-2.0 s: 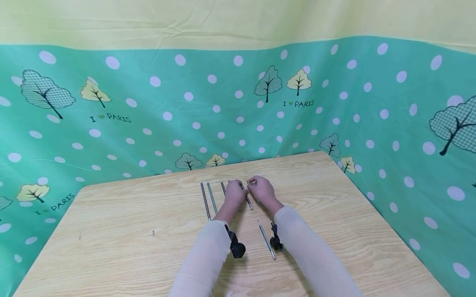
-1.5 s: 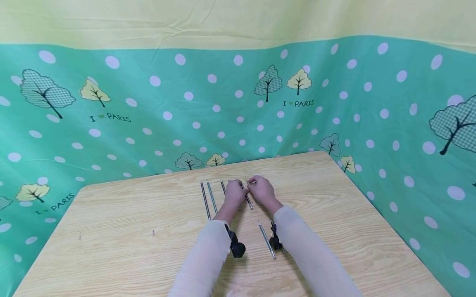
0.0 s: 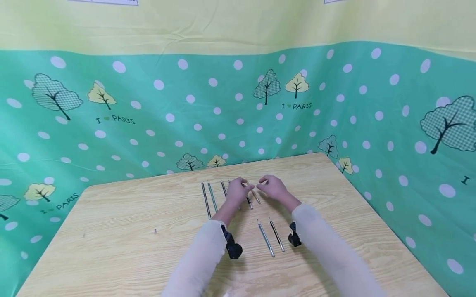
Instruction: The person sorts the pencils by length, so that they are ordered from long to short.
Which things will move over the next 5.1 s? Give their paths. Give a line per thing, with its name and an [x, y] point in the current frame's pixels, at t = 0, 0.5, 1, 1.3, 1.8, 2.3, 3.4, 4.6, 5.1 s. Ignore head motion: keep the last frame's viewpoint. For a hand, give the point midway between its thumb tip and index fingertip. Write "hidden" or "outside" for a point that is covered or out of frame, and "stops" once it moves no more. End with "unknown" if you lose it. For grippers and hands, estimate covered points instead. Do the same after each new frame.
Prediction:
blue striped pencil: [266, 238] [266, 238] [266, 238] [266, 238] [266, 238] [265, 238] [254, 226] [244, 230] [241, 231]
left hand: [247, 184] [249, 193] [251, 206] [253, 219] [256, 230] [260, 232] [252, 229] [245, 228] [241, 226]
right hand: [256, 184] [263, 189] [266, 201] [269, 209] [270, 222] [267, 226] [269, 228] [271, 230] [268, 224]

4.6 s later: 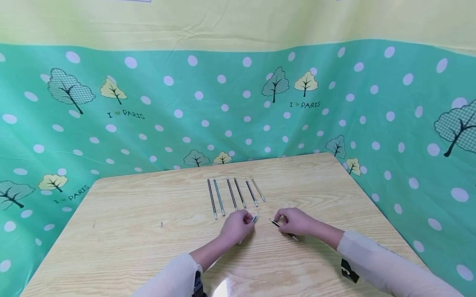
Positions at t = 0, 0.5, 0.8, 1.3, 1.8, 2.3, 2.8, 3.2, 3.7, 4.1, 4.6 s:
blue striped pencil: [248, 228] [245, 228] [245, 229] [246, 231] [248, 228] [248, 222] [251, 219] [251, 211] [258, 195] [265, 190] [265, 185]
short black pencil: [284, 230] [282, 225] [279, 225] [272, 225] [266, 222] [264, 219] [266, 215] [269, 212] [275, 206] [279, 202] [281, 202]
left hand: [250, 225] [246, 223] [245, 222] [245, 222] [245, 217] [243, 211] [246, 208] [246, 201] [253, 186] [260, 181] [260, 177]
right hand: [276, 228] [273, 222] [270, 220] [264, 219] [260, 216] [258, 213] [259, 208] [263, 205] [270, 200] [274, 196] [277, 195]

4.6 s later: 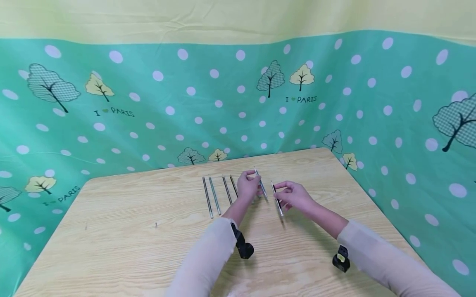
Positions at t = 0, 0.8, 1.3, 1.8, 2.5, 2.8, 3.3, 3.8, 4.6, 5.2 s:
short black pencil: [277, 200] [280, 199] [280, 199] [281, 199] [281, 196] [282, 194] [283, 190] [279, 186] [274, 184] [272, 185]
left hand: [256, 174] [258, 175] [257, 176] [256, 177] [256, 177] [257, 179] [260, 185] stops
right hand: [273, 193] [275, 191] [275, 191] [275, 192] [276, 190] [277, 188] [278, 183] [274, 180] [269, 180] [267, 180]

